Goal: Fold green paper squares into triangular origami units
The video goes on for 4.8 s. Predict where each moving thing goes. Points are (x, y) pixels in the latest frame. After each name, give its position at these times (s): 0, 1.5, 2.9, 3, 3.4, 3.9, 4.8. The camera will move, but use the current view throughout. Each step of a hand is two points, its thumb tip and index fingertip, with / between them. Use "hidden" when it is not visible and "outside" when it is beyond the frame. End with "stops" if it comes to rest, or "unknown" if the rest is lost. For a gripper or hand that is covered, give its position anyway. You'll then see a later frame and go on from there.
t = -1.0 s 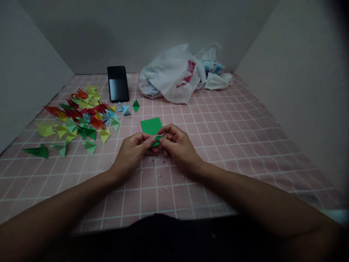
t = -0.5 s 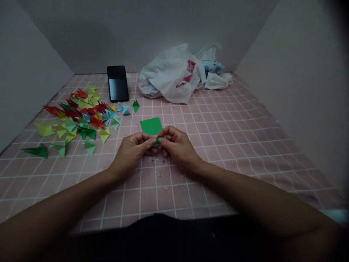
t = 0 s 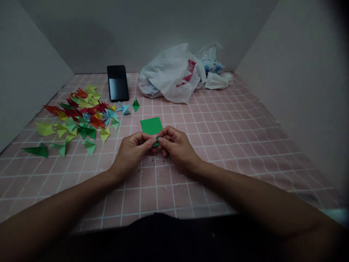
left hand: (160, 138)/(155, 142) (155, 140)/(150, 137) (153, 134)/(151, 139) (155, 134)/(152, 140) (153, 137)/(152, 140) (155, 142)/(152, 149) (158, 142)/(153, 152)
right hand: (155, 138)/(159, 139) (158, 141)/(160, 136) (157, 136)/(162, 140) (158, 136)/(163, 139) (154, 140)/(159, 144) (154, 139)/(160, 142) (155, 136)/(163, 150)

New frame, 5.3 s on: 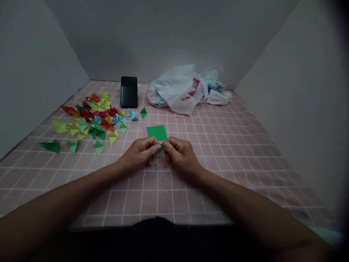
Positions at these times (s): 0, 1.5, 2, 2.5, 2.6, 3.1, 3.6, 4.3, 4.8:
left hand: (163, 147)/(156, 154) (160, 143)/(156, 152) (161, 144)/(157, 150) (161, 144)/(158, 143) (161, 144)/(156, 142) (160, 143)/(156, 142) (160, 143)/(158, 144) (160, 143)/(158, 146) (160, 145)/(157, 148)
right hand: (162, 142)/(168, 156) (162, 139)/(167, 149) (159, 147)/(169, 152) (161, 145)/(166, 151) (160, 145)/(166, 152) (160, 146)/(166, 152) (161, 146)/(163, 149) (161, 147)/(161, 152) (160, 149)/(164, 154)

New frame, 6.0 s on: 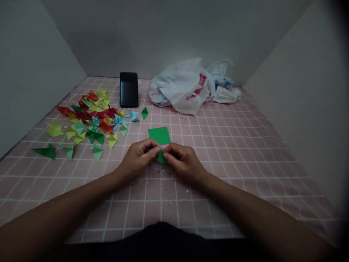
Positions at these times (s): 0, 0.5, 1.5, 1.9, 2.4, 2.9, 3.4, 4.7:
folded green origami paper: (161, 156) (161, 157) (159, 158) (162, 149) (166, 158) (165, 157) (155, 145) (144, 129)
left hand: (162, 149)/(160, 154) (163, 149)/(159, 155) (161, 146)/(156, 159) (164, 150)/(158, 158) (170, 159)/(164, 166) (168, 156)/(160, 162) (158, 144)/(155, 149) (149, 132)/(142, 131)
right hand: (164, 154)/(168, 161) (164, 155)/(169, 161) (162, 158)/(168, 164) (164, 154)/(168, 160) (163, 152)/(170, 160) (161, 152)/(170, 159) (154, 145)/(160, 143) (155, 140)/(143, 132)

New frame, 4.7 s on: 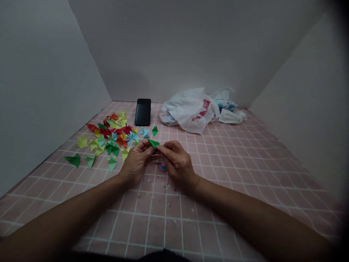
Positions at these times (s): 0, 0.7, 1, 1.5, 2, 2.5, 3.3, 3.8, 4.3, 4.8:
folded green origami paper: (154, 144) (159, 148) (161, 149) (157, 158) (160, 157) (161, 151) stops
left hand: (158, 147)/(153, 146) (162, 151)/(157, 150) (162, 151)/(160, 153) (161, 150)/(158, 159) (163, 149)/(156, 161) (165, 154)/(161, 156) (159, 151)/(159, 151) (157, 150)/(160, 151) (159, 151)/(159, 154) (159, 152)/(161, 153)
right hand: (163, 154)/(153, 147) (160, 154)/(161, 150) (162, 152)/(165, 155) (159, 157)/(163, 165) (161, 152)/(164, 163) (164, 145)/(167, 160) (161, 149)/(162, 149) (163, 146)/(163, 150) (157, 153)/(163, 155) (159, 149)/(163, 152)

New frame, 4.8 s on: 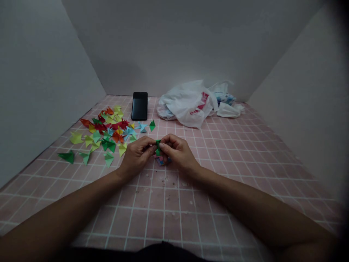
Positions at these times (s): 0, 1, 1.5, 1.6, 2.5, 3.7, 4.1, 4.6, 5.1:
right hand: (157, 143)/(161, 147) (157, 144)/(160, 148) (157, 144)/(160, 148) (157, 144)/(160, 147) (164, 142)/(166, 145) (160, 145)/(160, 146) (161, 145)/(163, 149) (159, 146)/(159, 149) (159, 147)/(158, 151)

